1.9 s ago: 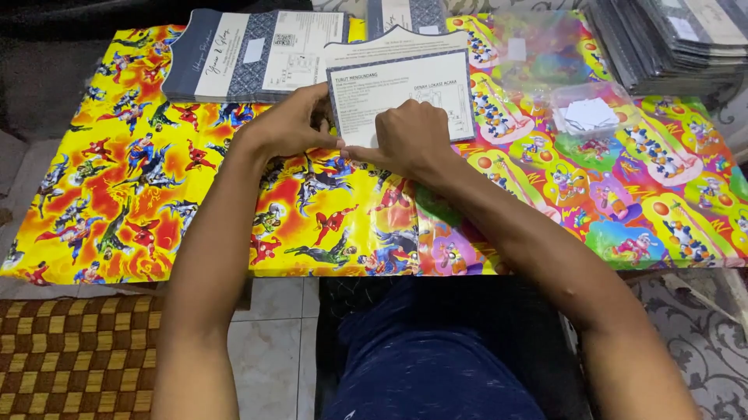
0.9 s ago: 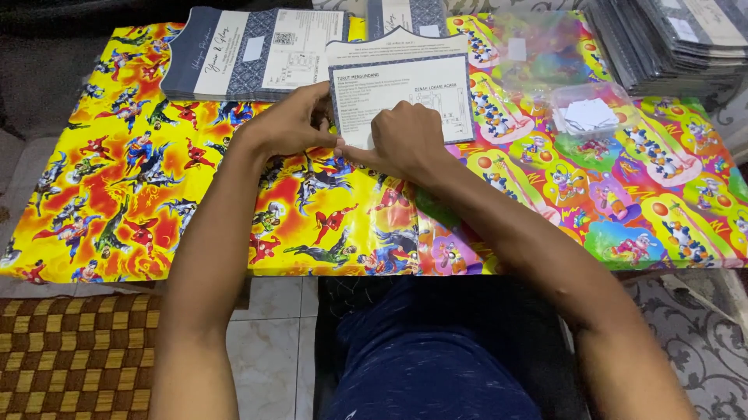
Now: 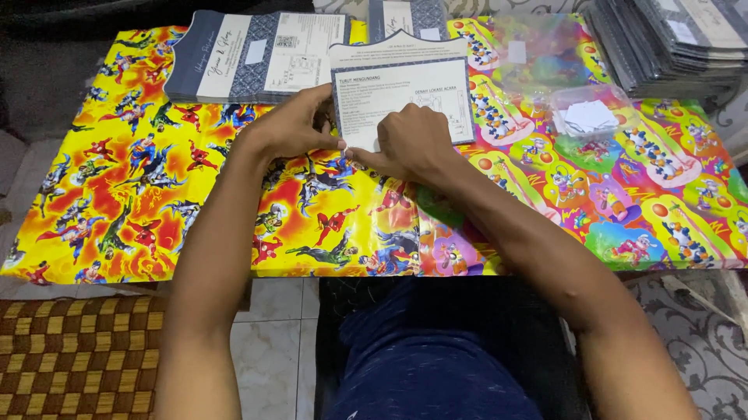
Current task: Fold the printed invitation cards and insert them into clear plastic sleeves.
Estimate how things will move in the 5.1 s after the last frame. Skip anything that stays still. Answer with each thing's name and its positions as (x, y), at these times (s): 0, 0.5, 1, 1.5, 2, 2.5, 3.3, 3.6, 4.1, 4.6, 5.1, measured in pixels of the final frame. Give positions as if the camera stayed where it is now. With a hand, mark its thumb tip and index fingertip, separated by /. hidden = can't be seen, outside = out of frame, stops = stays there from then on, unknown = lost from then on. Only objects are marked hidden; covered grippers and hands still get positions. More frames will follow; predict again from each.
left hand: (350, 148)/(345, 122) (347, 148)/(355, 116) (345, 146)/(358, 111) (346, 147)/(357, 111) (342, 150)/(358, 111) (342, 144)/(356, 101) (342, 150)/(343, 120) (340, 150)/(338, 120) (346, 148)/(342, 122) (347, 149)/(342, 123) (345, 154)/(352, 122)
right hand: (352, 145)/(393, 150) (398, 146)/(427, 147) (442, 142)/(462, 146) (476, 142)/(501, 146) (476, 146)/(497, 147) (429, 102)/(458, 106) (344, 150)/(369, 148) (346, 148)/(372, 147) (345, 149)/(374, 151) stops

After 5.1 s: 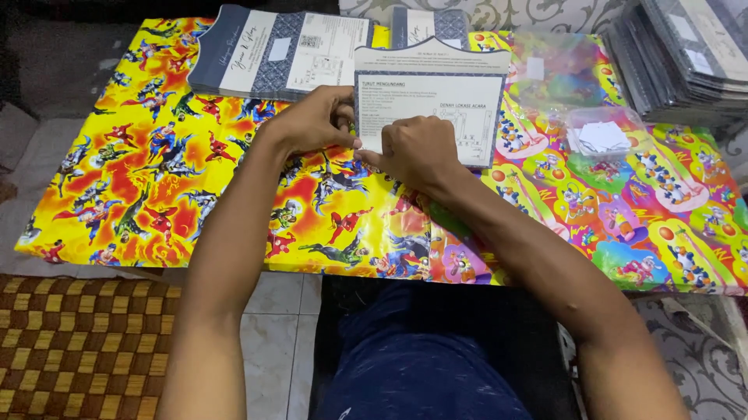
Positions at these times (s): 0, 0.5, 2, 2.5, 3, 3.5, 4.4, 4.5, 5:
blue and cream invitation card: (428, 105) (430, 106) (425, 101) (422, 107) (417, 115) (416, 118) (424, 132) (425, 135) (427, 146)
left hand: (362, 154)/(372, 123) (361, 151)/(377, 118) (360, 145)/(380, 103) (354, 102)/(355, 79) (339, 52)/(360, 77) (343, 66)/(355, 75) (364, 104)/(367, 91) (364, 110)/(367, 99) (371, 121)/(368, 110)
right hand: (365, 151)/(392, 154) (367, 151)/(396, 154) (485, 80)/(512, 28) (483, 79)/(492, 65) (475, 84)/(483, 69) (475, 77)/(478, 66) (464, 91)/(462, 90) (464, 99)/(462, 96) (427, 112)/(450, 110)

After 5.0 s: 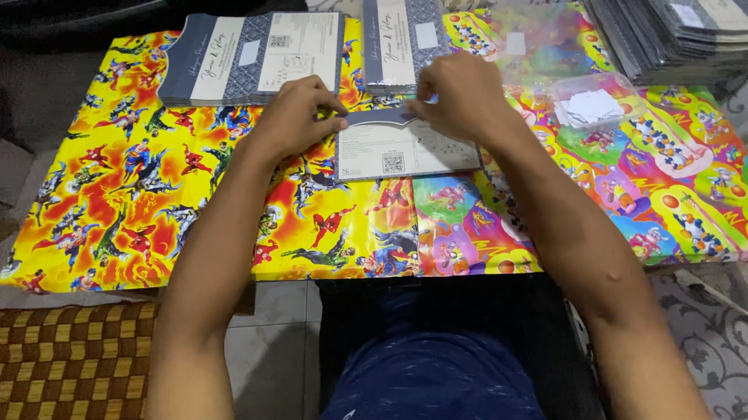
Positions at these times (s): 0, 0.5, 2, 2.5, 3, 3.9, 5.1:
left hand: (347, 123)/(344, 112) (346, 127)/(333, 121) (344, 131)/(334, 113) (342, 130)/(337, 118) (340, 130)/(333, 116) (342, 129)/(336, 121) (345, 130)/(328, 124)
right hand: (402, 108)/(426, 103) (337, 110)/(366, 96) (452, 104)/(499, 98) (413, 97)/(447, 91) (337, 100)/(373, 87) (348, 97)/(360, 98) (397, 115)/(441, 94)

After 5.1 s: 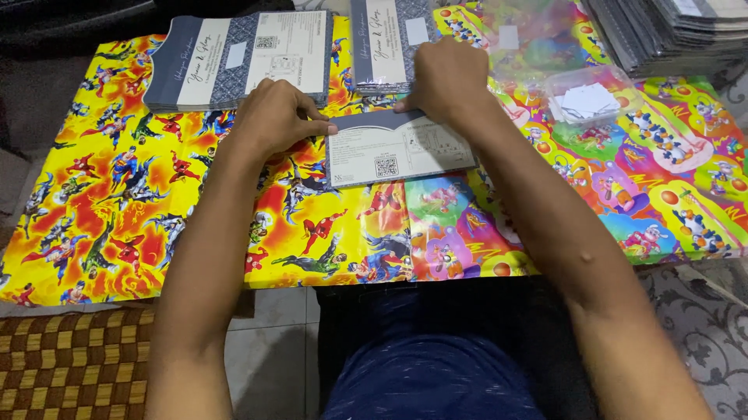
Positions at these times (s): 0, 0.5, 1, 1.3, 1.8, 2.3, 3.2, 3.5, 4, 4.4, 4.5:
blue and cream invitation card: (400, 144) (400, 142) (398, 143) (400, 143) (399, 144) (399, 143) (402, 145) (395, 137) (380, 93) (383, 100) (380, 106)
left hand: (337, 129)/(319, 122) (336, 128)/(319, 125) (333, 128)/(319, 126) (335, 128)/(321, 125) (334, 130)/(320, 124) (335, 130)/(319, 124) (345, 124)/(335, 114) (335, 107)/(325, 101) (307, 63)/(294, 52) (313, 93)/(307, 87) (317, 111)/(314, 105)
right hand: (390, 111)/(434, 88) (441, 98)/(484, 83) (414, 86)/(454, 86) (332, 109)/(365, 91) (368, 111)/(412, 89) (439, 97)/(481, 88) (426, 115)/(442, 99) (429, 105)/(453, 94) (438, 65)/(455, 61) (443, 80)/(454, 70) (441, 93)/(450, 89)

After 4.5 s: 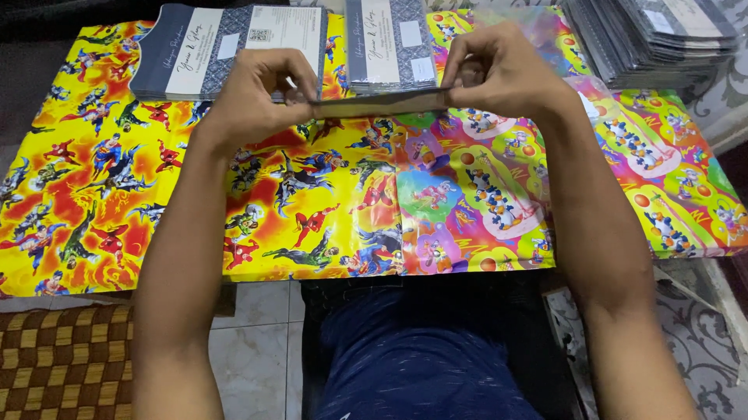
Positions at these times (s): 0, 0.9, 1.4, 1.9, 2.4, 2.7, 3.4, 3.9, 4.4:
blue and cream invitation card: (380, 104) (387, 123) stops
left hand: (316, 106)/(314, 100) (331, 146)/(337, 120) stops
right hand: (439, 94)/(449, 91) (392, 145)/(423, 137) (317, 155)/(356, 154) (326, 155)/(353, 150) (326, 159)/(356, 152) (334, 160)/(362, 153) (395, 156)/(407, 147) (464, 148)/(474, 138) (464, 145)/(476, 137)

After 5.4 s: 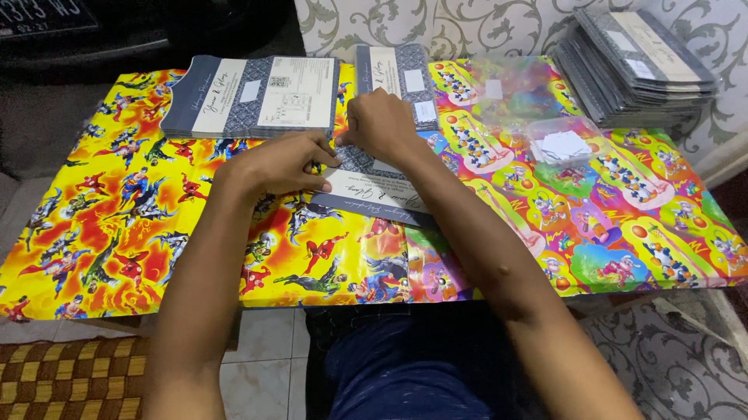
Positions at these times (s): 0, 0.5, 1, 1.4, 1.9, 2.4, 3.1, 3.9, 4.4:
left hand: (332, 188)/(337, 167) (341, 199)/(329, 177) (341, 197)/(328, 176) (342, 200)/(331, 178) stops
right hand: (344, 137)/(355, 129) (353, 138)/(366, 134) (379, 151)/(397, 142) (413, 158)/(427, 150) (457, 164)/(468, 160) (465, 164)/(479, 158) (405, 138)/(424, 134) (347, 144)/(369, 135) (377, 148)/(395, 142)

